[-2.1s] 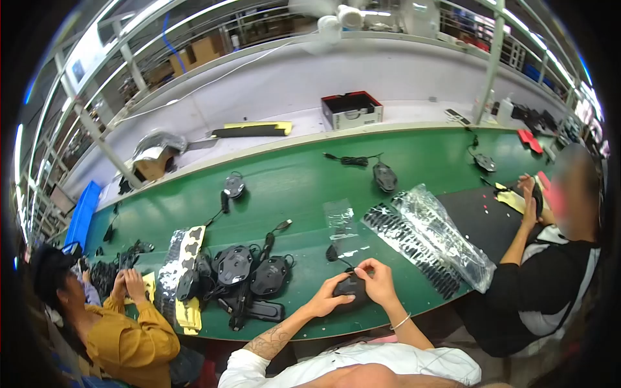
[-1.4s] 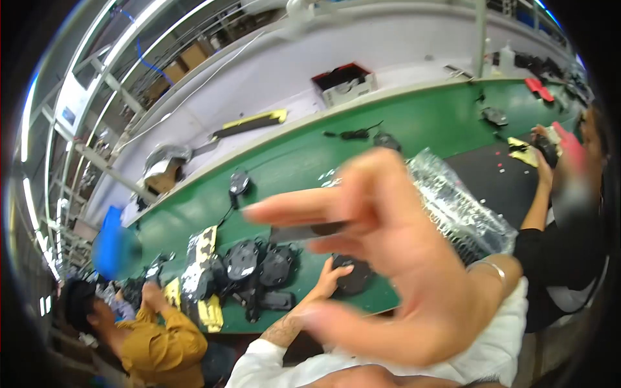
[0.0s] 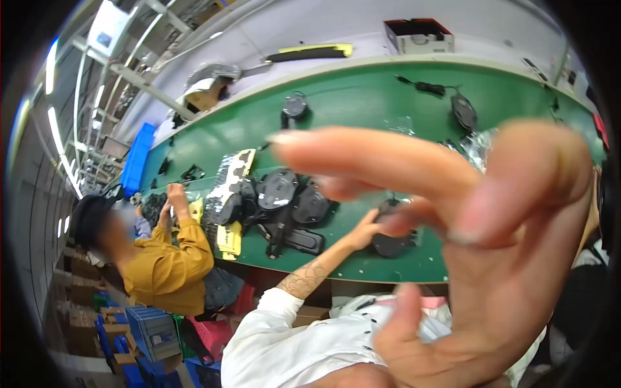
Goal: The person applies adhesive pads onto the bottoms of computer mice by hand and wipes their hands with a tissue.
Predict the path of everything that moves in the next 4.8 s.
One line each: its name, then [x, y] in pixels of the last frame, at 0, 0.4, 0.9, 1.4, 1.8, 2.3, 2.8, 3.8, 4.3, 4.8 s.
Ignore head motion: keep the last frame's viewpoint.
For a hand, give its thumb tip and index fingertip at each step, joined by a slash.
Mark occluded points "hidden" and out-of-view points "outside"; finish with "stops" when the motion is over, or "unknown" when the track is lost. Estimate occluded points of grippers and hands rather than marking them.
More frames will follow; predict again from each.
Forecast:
black wired computer mouse: [393, 231] [388, 246] [402, 223] [394, 235] [395, 230] [407, 205] [408, 213] [406, 236] [405, 240] [404, 242]
small black adhesive pad: [341, 242] [324, 202] [317, 196] [309, 190] [349, 186] [443, 152] hidden hidden hidden hidden
left hand: [391, 228]/[398, 214] [386, 230]/[395, 214] [390, 232]/[401, 216] [389, 231]/[397, 214] [390, 229]/[399, 213] [405, 198]/[412, 189] [407, 215]/[417, 202] [399, 197]/[418, 206] [400, 205]/[416, 207] [402, 206]/[419, 214]
right hand: [378, 252]/[400, 174] [389, 254]/[413, 180] [395, 254]/[412, 185] [365, 268]/[363, 176] [377, 284]/[379, 182] [450, 171]/[452, 157] [417, 188]/[418, 187] [404, 226]/[407, 223] stops

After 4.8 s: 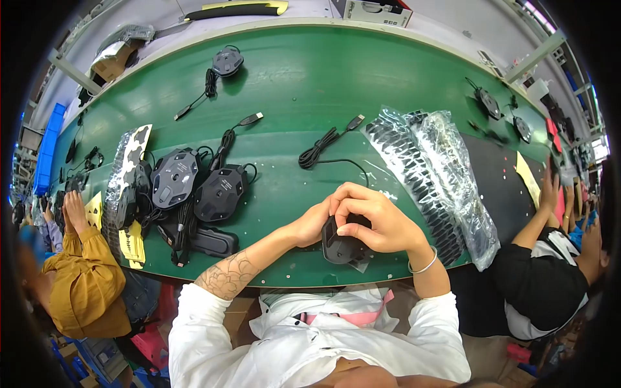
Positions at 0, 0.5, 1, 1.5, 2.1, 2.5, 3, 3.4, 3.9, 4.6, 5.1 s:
black wired computer mouse: [343, 241] [334, 203] [331, 200] [333, 202] [333, 202] [334, 202] [332, 201] [325, 196] stops
left hand: [340, 196]/[359, 205] [325, 180]/[347, 191] [323, 185]/[332, 186] [326, 187]/[333, 186] [326, 188]/[332, 187] [327, 189]/[334, 188] [323, 187]/[332, 186] [315, 185]/[329, 175] [313, 188]/[333, 177] [313, 185]/[330, 185] [307, 183]/[329, 181]
right hand: [342, 231]/[347, 229] [364, 212]/[370, 210] [364, 211]/[371, 208] [363, 219]/[369, 216] [361, 216]/[368, 211] [362, 214]/[368, 210] [357, 212]/[366, 209] [352, 218]/[368, 210] [343, 216]/[363, 213] [338, 201]/[354, 214] [339, 197]/[355, 208]

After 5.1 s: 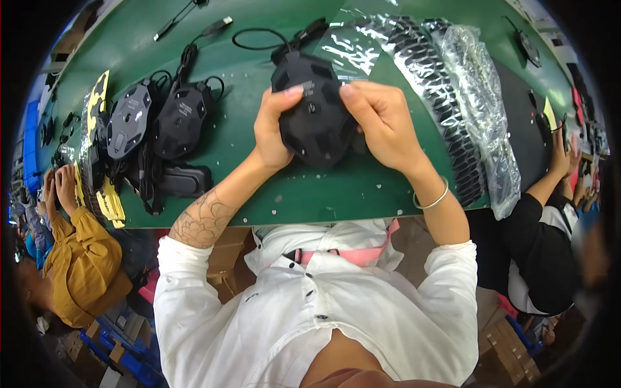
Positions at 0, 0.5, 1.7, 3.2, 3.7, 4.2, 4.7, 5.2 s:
black wired computer mouse: [314, 110] [308, 110] [341, 129] [343, 140] [339, 128] [330, 165] [332, 175] [328, 176]
small black adhesive pad: hidden [342, 72] [337, 87] [345, 67] [345, 67] hidden hidden hidden
left hand: [284, 88]/[319, 85] [277, 97]/[309, 75] [343, 157]/[357, 114] [337, 140]/[352, 90] [321, 113]/[340, 102] [332, 107]/[355, 116] [331, 112]/[355, 120] [331, 114]/[354, 117]
right hand: [332, 105]/[356, 122] [358, 90]/[359, 81] [355, 90]/[351, 79] [359, 77]/[363, 73] [362, 73]/[361, 76] [329, 162]/[338, 159] [316, 174]/[321, 171] [311, 167]/[316, 163]

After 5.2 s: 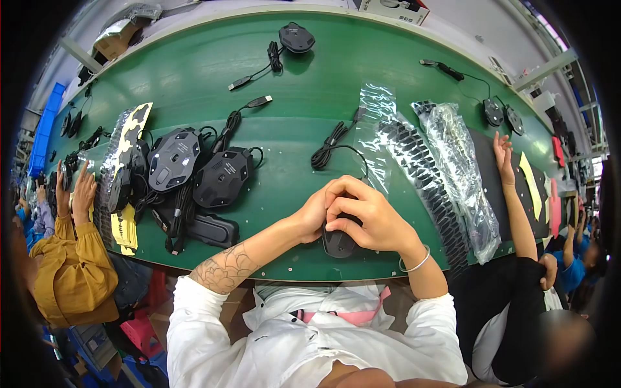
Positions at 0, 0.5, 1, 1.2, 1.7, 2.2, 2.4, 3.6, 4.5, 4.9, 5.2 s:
black wired computer mouse: [342, 236] [341, 235] [341, 235] [340, 211] [331, 195] [328, 191] [338, 188] [341, 183] [337, 170] [428, 60] [426, 84]
mostly used clear pad sheet: [374, 155] [374, 155] [374, 155] [374, 155] [374, 155] [374, 155] [374, 155] [374, 155] [374, 155] [374, 173] [372, 166]
right hand: [334, 225]/[338, 222] [334, 227]/[338, 224] [333, 229]/[332, 222] [331, 232]/[326, 216] [322, 237]/[316, 208] [324, 228]/[314, 212] [325, 228]/[316, 215] [324, 209]/[321, 196] [335, 205]/[334, 188] [416, 86]/[425, 59] [416, 88]/[421, 69]

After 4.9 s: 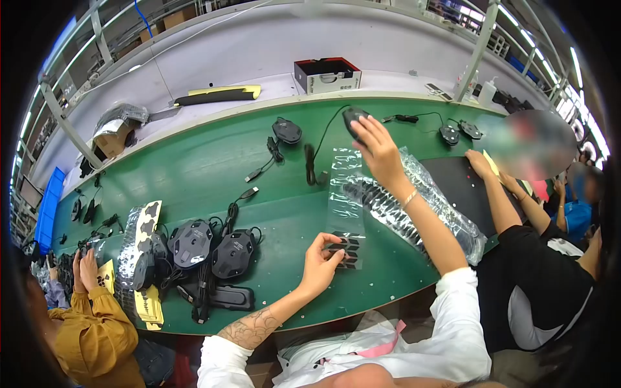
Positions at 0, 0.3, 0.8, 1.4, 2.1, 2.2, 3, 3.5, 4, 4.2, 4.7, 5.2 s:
black wired computer mouse: [356, 123] [372, 138] [385, 137] stops
mostly used clear pad sheet: [346, 218] [343, 213] [343, 214] [326, 220] [313, 221] [314, 218] [324, 226] [322, 226] [322, 221] [321, 222] [327, 226] [338, 226]
long full sheet of black pads: [393, 218] [393, 218] [393, 220] [376, 241] [354, 259] [354, 259] [354, 259] [354, 259] [354, 259] [354, 259] [354, 262] [353, 275]
clear plastic bag of pad sheets: [437, 204] [437, 204] [433, 212] [410, 227] [384, 234] [384, 234] [384, 234] [384, 234] [384, 234] [384, 234] [382, 238] [378, 245]
black work mat: [466, 186] [466, 186] [466, 186] [466, 186] [466, 186] [466, 186] [466, 186] [466, 186] [472, 204] [471, 204] [457, 205] [453, 213]
left hand: [341, 252]/[337, 242] [340, 254]/[338, 245] [337, 254]/[336, 246] [334, 253]/[330, 232] [332, 255]/[326, 228] [333, 254]/[326, 226] [332, 254]/[326, 226] [333, 254]/[328, 227] [336, 252]/[330, 226] [335, 253]/[329, 227] [339, 250]/[334, 225] [348, 247]/[339, 223]
right hand: [356, 145]/[354, 124] [366, 144]/[365, 127] [406, 211]/[423, 180] [383, 227]/[405, 201] [434, 211]/[444, 214] [434, 211]/[441, 213] [440, 209]/[444, 214] [437, 209]/[440, 214] [440, 209]/[445, 214] [437, 210]/[442, 214] [406, 218]/[414, 221] [401, 226]/[409, 230]

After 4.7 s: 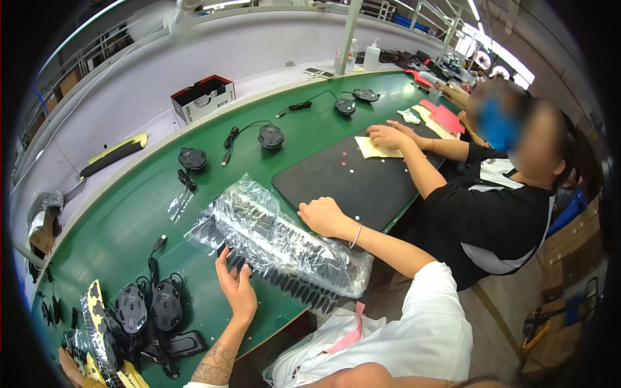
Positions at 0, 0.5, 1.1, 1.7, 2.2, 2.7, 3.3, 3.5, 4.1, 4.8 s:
mostly used clear pad sheet: [226, 251] [233, 249] [219, 247] [202, 246] [166, 255] [163, 255] [161, 260] [165, 260] [170, 255] [158, 259]
long full sheet of black pads: [270, 272] [272, 284] hidden hidden hidden hidden hidden hidden hidden [233, 273]
clear plastic bag of pad sheets: [286, 241] [282, 249] [275, 253] [265, 254] [240, 271] [236, 276] [233, 273] [232, 273] [233, 271] [257, 245]
black work mat: [354, 179] [353, 187] [350, 185] [342, 189] [325, 210] stops
left hand: [243, 269]/[230, 249] [246, 265]/[231, 247] [239, 262]/[225, 247] [226, 266]/[212, 252] [177, 276]/[154, 260] [186, 269]/[164, 254] [199, 267]/[179, 259] [203, 266]/[182, 259] [196, 265]/[181, 255] [187, 270]/[178, 260]
right hand: [301, 214]/[311, 213] [296, 224]/[305, 224] [289, 229]/[300, 228] [280, 238]/[293, 233] [251, 310]/[241, 273] [242, 300]/[229, 252] [238, 294]/[219, 246] [236, 294]/[219, 245] [232, 288]/[220, 239] [254, 253]/[232, 217]

